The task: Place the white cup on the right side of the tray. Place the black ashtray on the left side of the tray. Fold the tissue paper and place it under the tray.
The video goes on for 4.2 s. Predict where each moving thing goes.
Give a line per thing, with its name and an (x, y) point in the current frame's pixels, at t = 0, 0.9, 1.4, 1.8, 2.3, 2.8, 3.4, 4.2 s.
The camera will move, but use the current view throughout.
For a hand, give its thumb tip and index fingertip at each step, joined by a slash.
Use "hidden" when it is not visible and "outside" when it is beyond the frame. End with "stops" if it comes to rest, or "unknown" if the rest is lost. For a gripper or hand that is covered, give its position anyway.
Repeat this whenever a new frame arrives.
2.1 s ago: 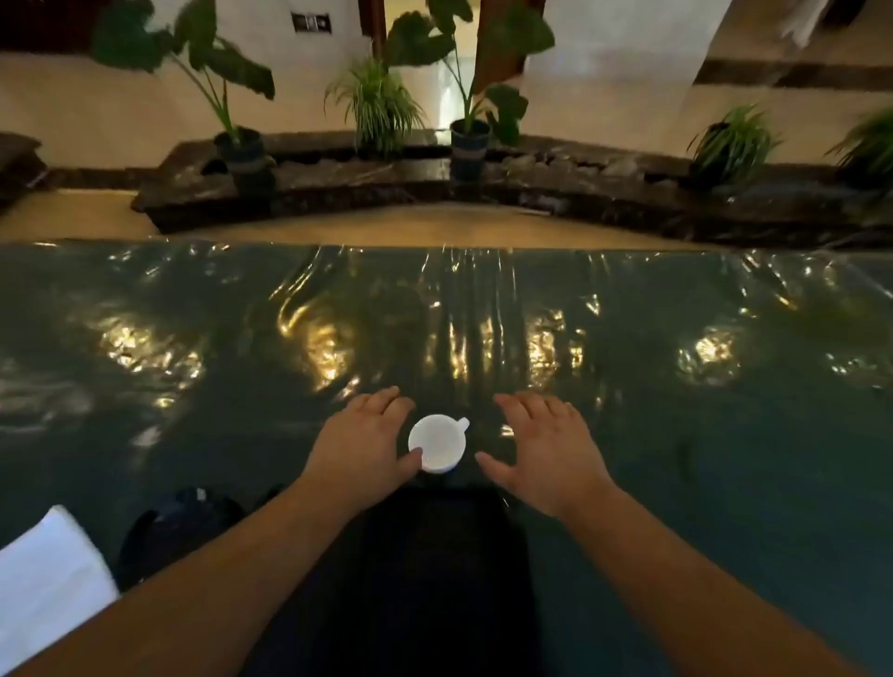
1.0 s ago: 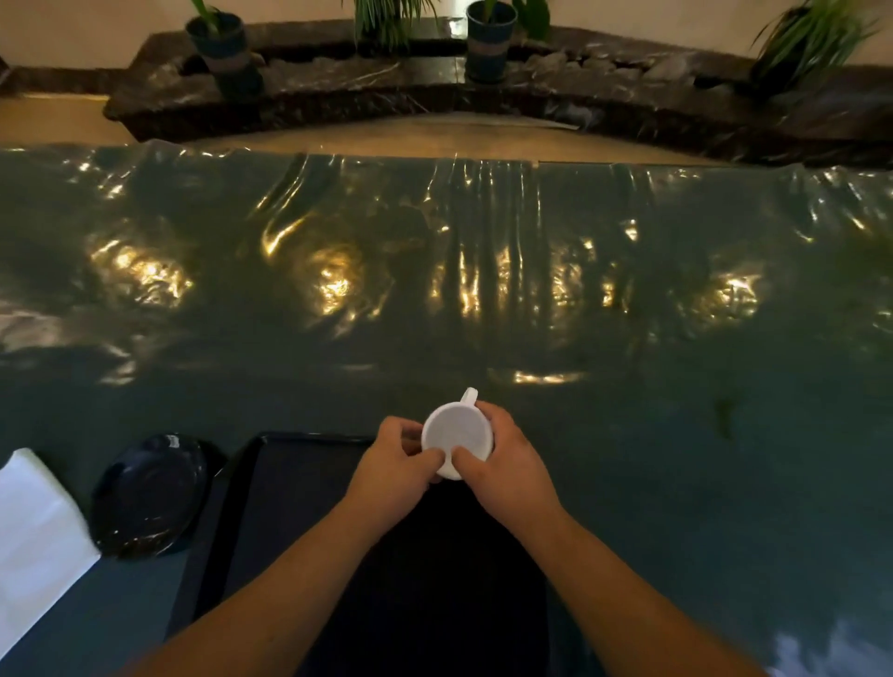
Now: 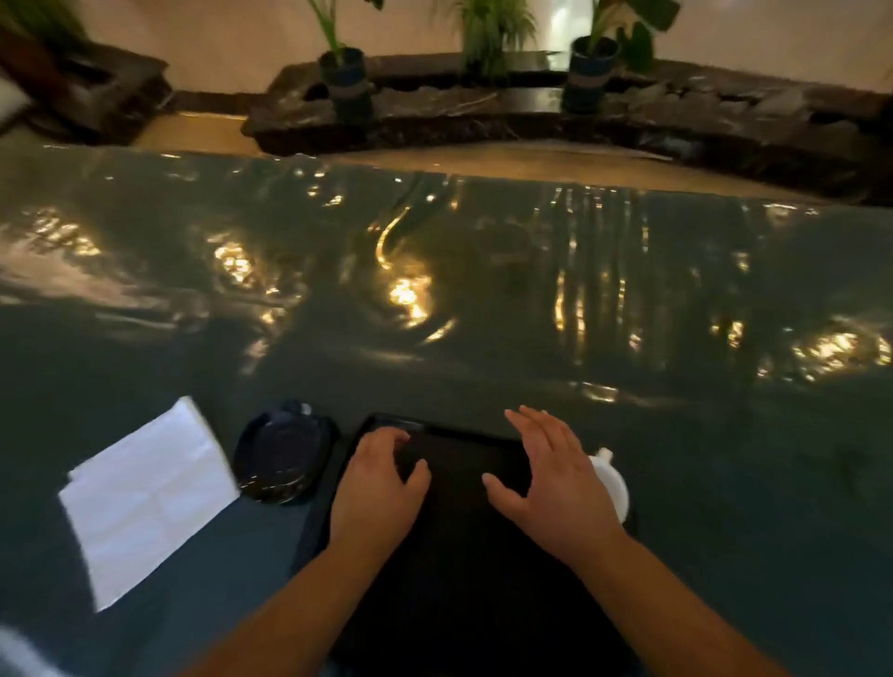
round black ashtray: (283, 454) (252, 449) (362, 471) (385, 474) stops
white tissue paper: (147, 496) (147, 496) (147, 496) (147, 496) (147, 496) (167, 497) (150, 496) (382, 442)
left hand: (424, 463)/(407, 440) (228, 463)/(204, 446) (321, 489)/(310, 453) (353, 492)/(343, 448) (237, 488)/(225, 462) (63, 544)/(50, 562) (66, 533)/(58, 546) (278, 432)/(310, 444)
right hand: (484, 475)/(510, 406) (247, 437)/(271, 388) (369, 490)/(394, 430) (391, 498)/(418, 437) (324, 470)/(333, 436) (175, 466)/(204, 432) (86, 459)/(97, 470) (424, 402)/(409, 404)

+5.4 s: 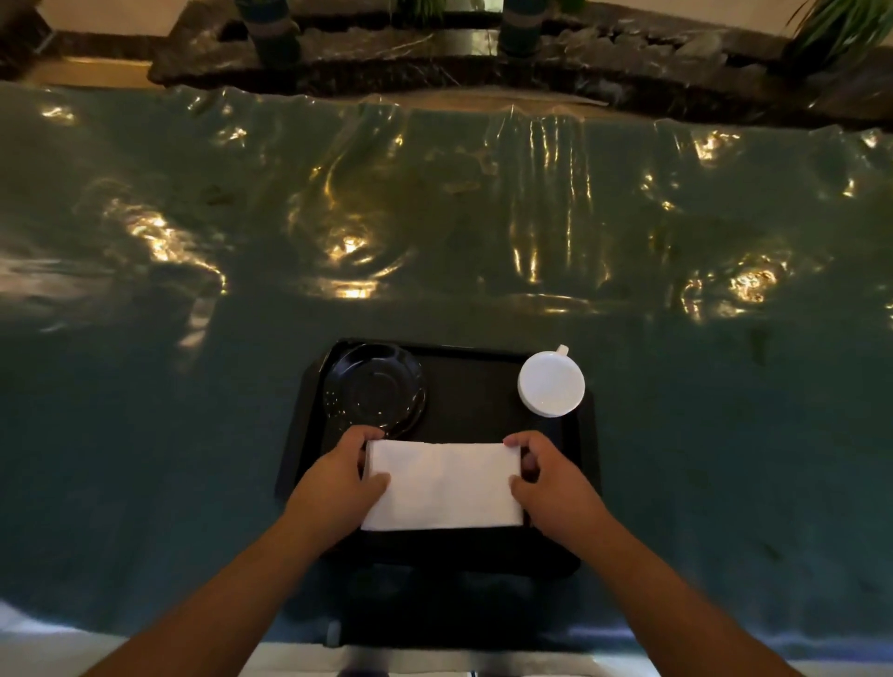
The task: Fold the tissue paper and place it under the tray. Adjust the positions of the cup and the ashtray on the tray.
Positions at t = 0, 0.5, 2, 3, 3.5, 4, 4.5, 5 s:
round black ashtray: (374, 389) (374, 389) (374, 389) (410, 394) (429, 396) (447, 397) (437, 396) (435, 398)
white tissue paper: (444, 484) (438, 491) (431, 509) stops
left hand: (384, 477)/(381, 433) (403, 534)/(399, 503) (366, 430)/(363, 393) (399, 430)/(398, 394) (418, 432)/(419, 396) (437, 432)/(437, 397) (426, 433)/(427, 396) (422, 443)/(421, 405)
right hand: (514, 479)/(503, 444) (479, 533)/(463, 500) (395, 443)/(379, 407) (435, 451)/(411, 412) (456, 452)/(433, 413) (475, 454)/(452, 413) (461, 453)/(440, 413) (451, 453)/(436, 411)

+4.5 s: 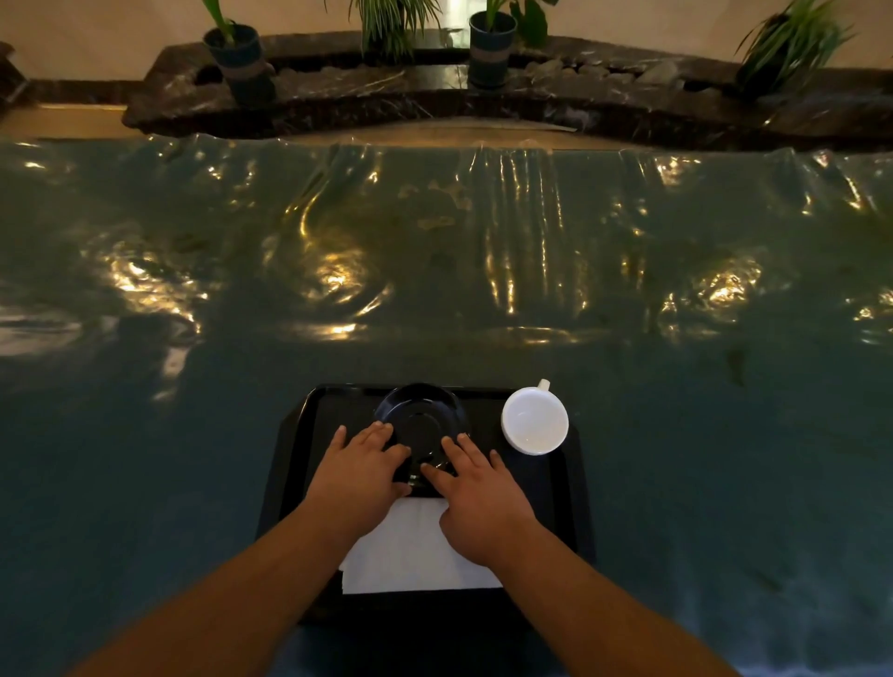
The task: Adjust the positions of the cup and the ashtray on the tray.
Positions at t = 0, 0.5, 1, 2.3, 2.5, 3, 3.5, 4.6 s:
round black ashtray: (421, 436) (419, 437) (393, 424) (393, 424) (393, 424) (393, 424) (393, 424) (420, 436)
left hand: (410, 479)/(409, 439) (406, 491)/(404, 449) (496, 406)/(484, 391) (526, 419)/(515, 394) (530, 431)/(505, 402) (514, 399)/(502, 401) (525, 421)/(490, 409) (450, 459)/(390, 386)
right hand: (447, 499)/(424, 456) (436, 500)/(419, 455) (557, 422)/(571, 417) (562, 415)/(568, 422) (562, 403)/(571, 423) (564, 423)/(565, 424) (567, 393)/(572, 426) (506, 433)/(532, 370)

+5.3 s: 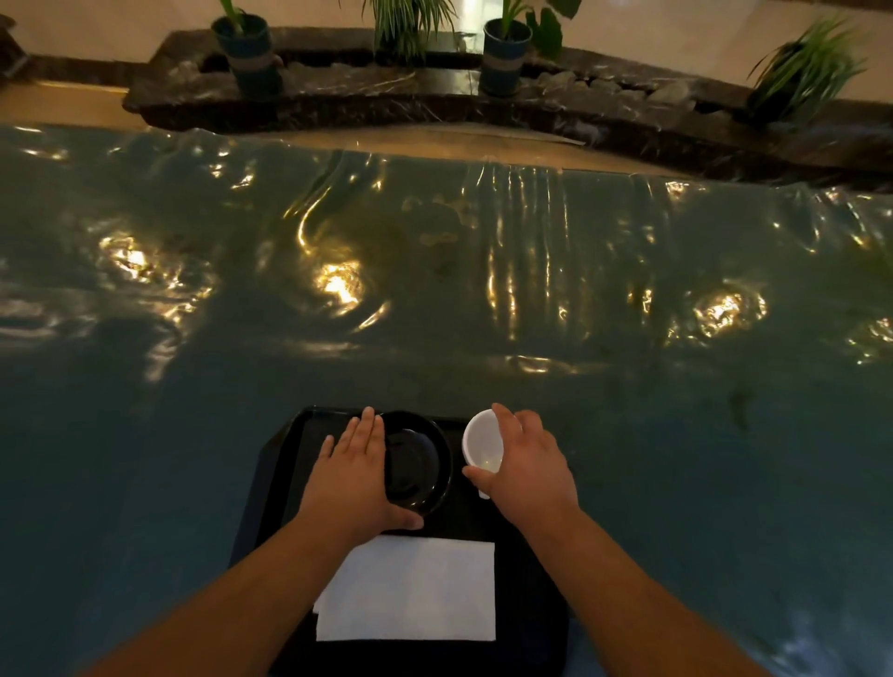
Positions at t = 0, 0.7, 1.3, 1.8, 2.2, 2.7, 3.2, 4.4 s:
white cup: (494, 444) (469, 441) stops
round black ashtray: (403, 463) (385, 465) stops
left hand: (424, 511)/(373, 407) (398, 517)/(351, 406) (336, 473)/(329, 466) (346, 471)/(345, 466) (346, 470)/(345, 463) (338, 466)/(339, 461) (343, 471)/(332, 460) (355, 571)/(351, 545)
right hand: (466, 467)/(500, 402) (440, 464)/(474, 399) (440, 464)/(475, 398) (448, 466)/(483, 403) (448, 467)/(483, 402) (442, 466)/(477, 401) (455, 472)/(501, 405) (468, 589)/(469, 538)

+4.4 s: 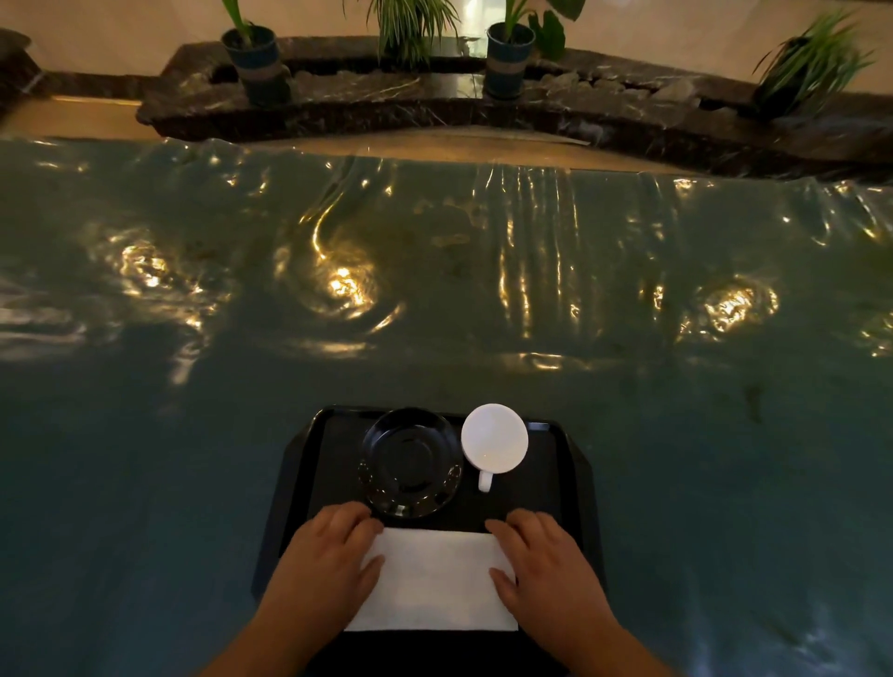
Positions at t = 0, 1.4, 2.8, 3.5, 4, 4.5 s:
white tissue paper: (434, 579) (420, 548) (430, 548) stops
left hand: (379, 564)/(374, 538) (366, 576)/(363, 552) (429, 510)/(380, 427) (374, 544)/(372, 532) (374, 551)/(367, 538) (430, 517)/(387, 430)
right hand: (490, 580)/(489, 532) (464, 611)/(453, 563) (464, 479)/(486, 411) (492, 586)/(482, 546) (490, 582)/(481, 541) (475, 481)/(509, 411)

